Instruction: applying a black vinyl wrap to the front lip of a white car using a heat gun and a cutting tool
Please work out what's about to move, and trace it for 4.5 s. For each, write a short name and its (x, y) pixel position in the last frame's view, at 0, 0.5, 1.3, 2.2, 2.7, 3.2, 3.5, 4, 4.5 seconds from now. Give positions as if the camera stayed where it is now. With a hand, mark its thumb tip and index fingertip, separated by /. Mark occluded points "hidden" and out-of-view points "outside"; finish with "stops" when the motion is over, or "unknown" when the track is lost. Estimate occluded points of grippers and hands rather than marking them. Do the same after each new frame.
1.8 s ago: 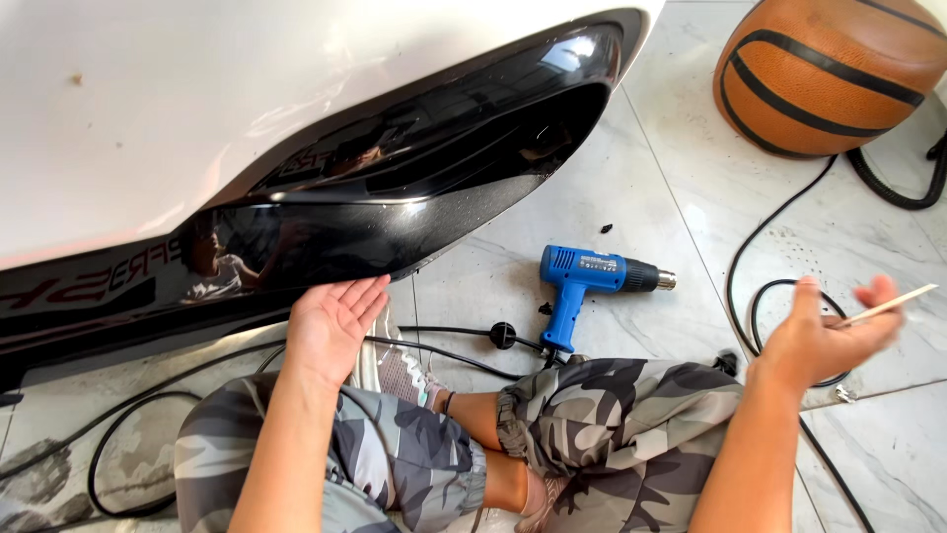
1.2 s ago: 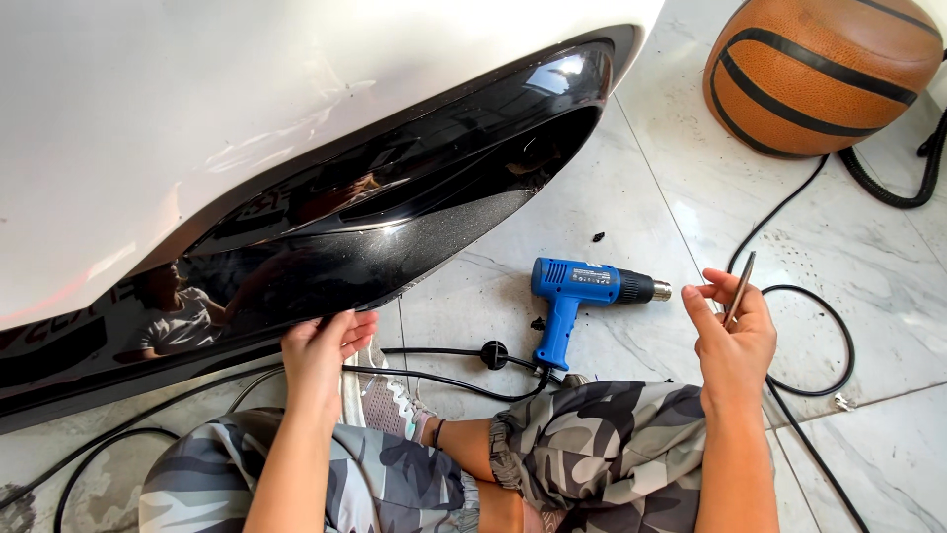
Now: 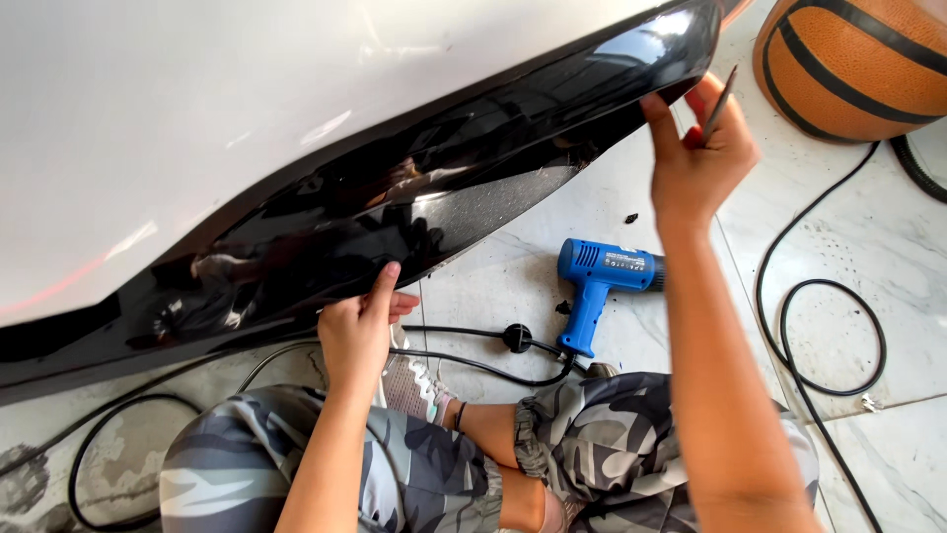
slim silver utility knife: (719, 107) (511, 304) (491, 311) (490, 313) (487, 314) (486, 313) (484, 314) (489, 282) (485, 285)
left hand: (392, 269)/(417, 307) (364, 290)/(369, 280) (341, 298)/(341, 297) (351, 306)/(334, 299) (316, 298)/(316, 299) (318, 290)/(317, 295) (395, 292)/(391, 269) (393, 280)/(397, 276) (397, 295)/(402, 289)
right hand: (648, 90)/(676, 68) (520, 320)/(519, 321) (507, 325)/(498, 327) (507, 325)/(498, 330) (502, 327)/(497, 331) (504, 329)/(495, 325) (503, 327)/(495, 328) (508, 299)/(497, 291) (487, 280)/(506, 309)

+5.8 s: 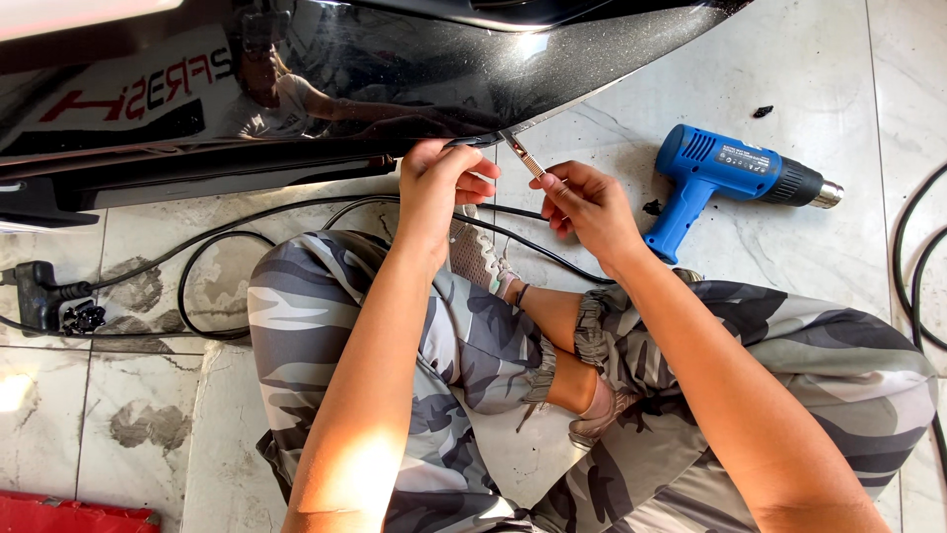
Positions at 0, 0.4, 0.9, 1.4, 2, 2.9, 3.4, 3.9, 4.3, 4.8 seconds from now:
slim silver utility knife: (534, 167) (523, 172) (513, 176) (509, 175) (500, 183) (501, 182) (498, 182) (490, 182) stops
left hand: (479, 154)/(484, 155) (496, 154)/(478, 134) (488, 154)/(468, 131) (490, 157)/(472, 124) (492, 159)/(487, 127) (468, 161)/(477, 132) (467, 158)/(474, 132) (464, 153)/(472, 127) (460, 149)/(467, 126) (454, 152)/(464, 129)
right hand: (543, 176)/(537, 185) (529, 188)/(535, 167) (512, 190)/(518, 170) (515, 191)/(518, 172) (505, 201)/(508, 176) (512, 208)/(513, 177) (507, 206)/(510, 175) (496, 207)/(501, 172) (493, 198)/(500, 163) (494, 205)/(498, 173)

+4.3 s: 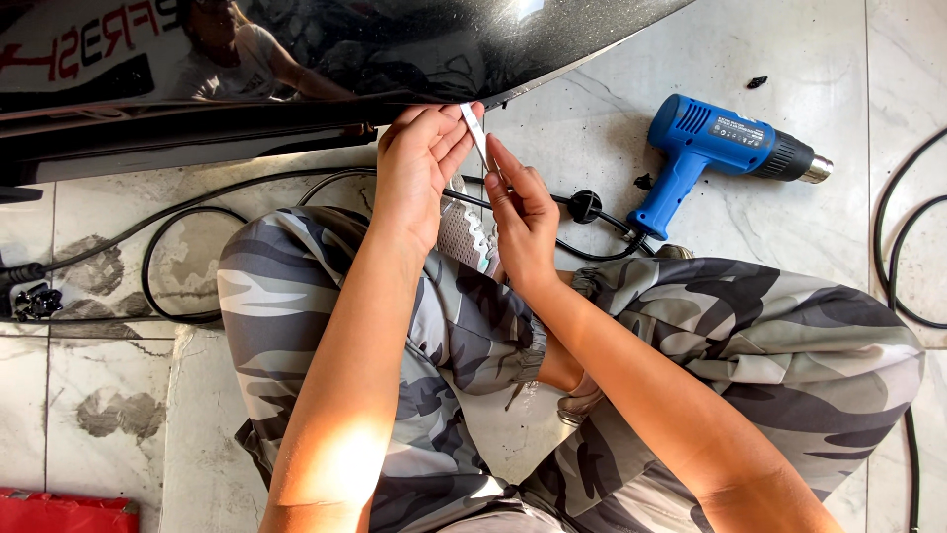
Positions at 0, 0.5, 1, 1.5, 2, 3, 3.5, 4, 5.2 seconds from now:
slim silver utility knife: (484, 152) (481, 155) (474, 154) (482, 153) (479, 154) (476, 155) (475, 153) (473, 150) (559, 157)
left hand: (454, 121)/(461, 95) (447, 124)/(457, 98) (450, 121)/(459, 95) (458, 112)/(465, 99) (453, 105)/(449, 105) (437, 113)/(448, 115) (442, 113)/(451, 110) (445, 111)/(455, 107) (468, 105)/(478, 97)
right hand: (488, 176)/(497, 137) (489, 183)/(494, 148) (479, 182)/(484, 145) (488, 178)/(490, 147) (493, 188)/(495, 154) (480, 189)/(489, 152) (479, 187)/(488, 149) (475, 179)/(483, 140) (572, 174)/(556, 161)

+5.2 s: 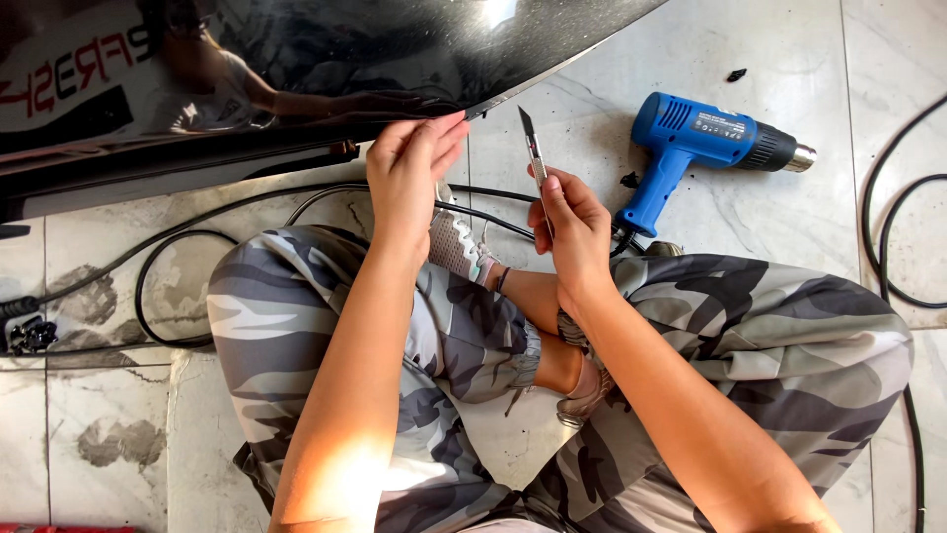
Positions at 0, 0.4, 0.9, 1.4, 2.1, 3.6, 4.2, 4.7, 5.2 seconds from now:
slim silver utility knife: (537, 163) (527, 153) (505, 154) (527, 148) (533, 130) stops
left hand: (441, 118)/(451, 108) (430, 124)/(430, 115) (423, 119)/(432, 128) (451, 134)/(451, 121) (464, 144)/(458, 112) (461, 156)/(462, 116) (461, 154)/(461, 119) (469, 152)/(467, 113) (471, 154)/(467, 123)
right hand: (551, 179)/(535, 166) (541, 166)/(528, 152) (516, 163)/(506, 145) (539, 162)/(531, 145) (552, 141)/(537, 127) (550, 137)/(538, 144) (545, 134)/(537, 138) (535, 129)/(523, 137) (544, 133)/(533, 139)

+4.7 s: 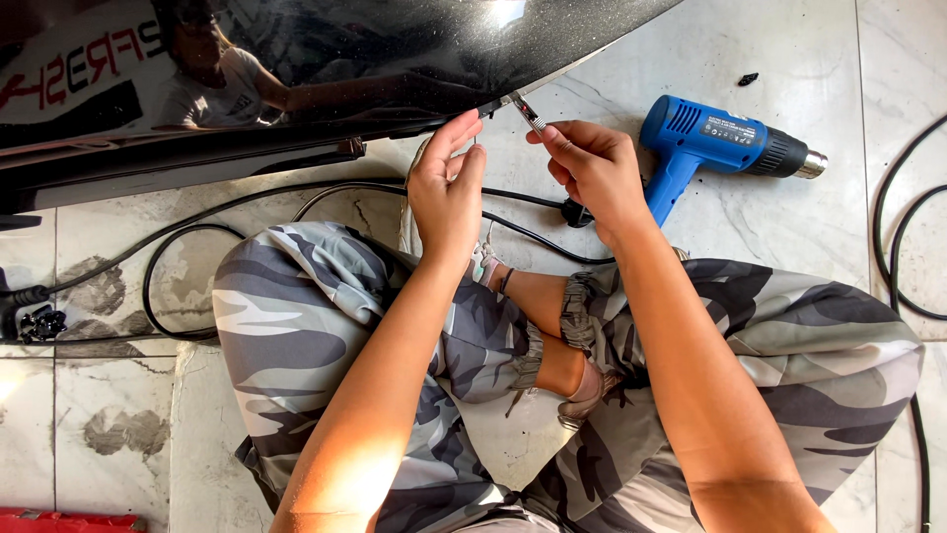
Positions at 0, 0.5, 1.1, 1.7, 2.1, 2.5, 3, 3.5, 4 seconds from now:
slim silver utility knife: (539, 127) (546, 129) (515, 139) (540, 138) (538, 137) (543, 127) (540, 124) (543, 132) (558, 138)
left hand: (477, 150)/(476, 112) (479, 152)/(476, 121) (519, 106)/(544, 109) (533, 125)/(551, 115) (527, 123)/(545, 109) (532, 119)/(549, 108) (530, 116)/(526, 96) (535, 126)/(534, 104) (538, 140)/(530, 108)
right hand: (544, 129)/(531, 137) (553, 133)/(541, 139) (522, 145)/(527, 170) (552, 149)/(543, 145) (548, 148)/(539, 140) (566, 136)/(550, 139) (567, 142)/(544, 153) (557, 147)/(548, 141) (574, 148)/(563, 144)

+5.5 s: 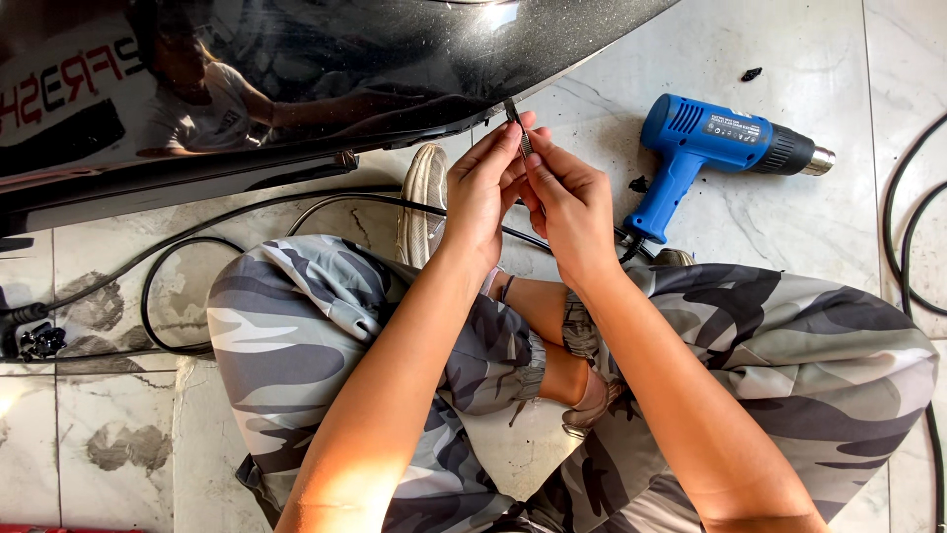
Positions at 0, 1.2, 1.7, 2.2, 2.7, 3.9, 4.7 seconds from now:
slim silver utility knife: (524, 142) (519, 173) (609, 146) (568, 146) (499, 149) (517, 146) (628, 130)
left hand: (502, 128)/(498, 113) (493, 137)/(489, 121) (464, 134)/(470, 131) (466, 157)/(450, 122) (447, 158)/(416, 140) (489, 168)/(475, 127) (487, 175)/(477, 130)
right hand: (534, 162)/(523, 133) (532, 189)/(519, 167) (634, 173)/(623, 160) (586, 156)/(584, 152) (508, 160)/(507, 146) (529, 151)/(526, 141) (658, 139)/(645, 159)

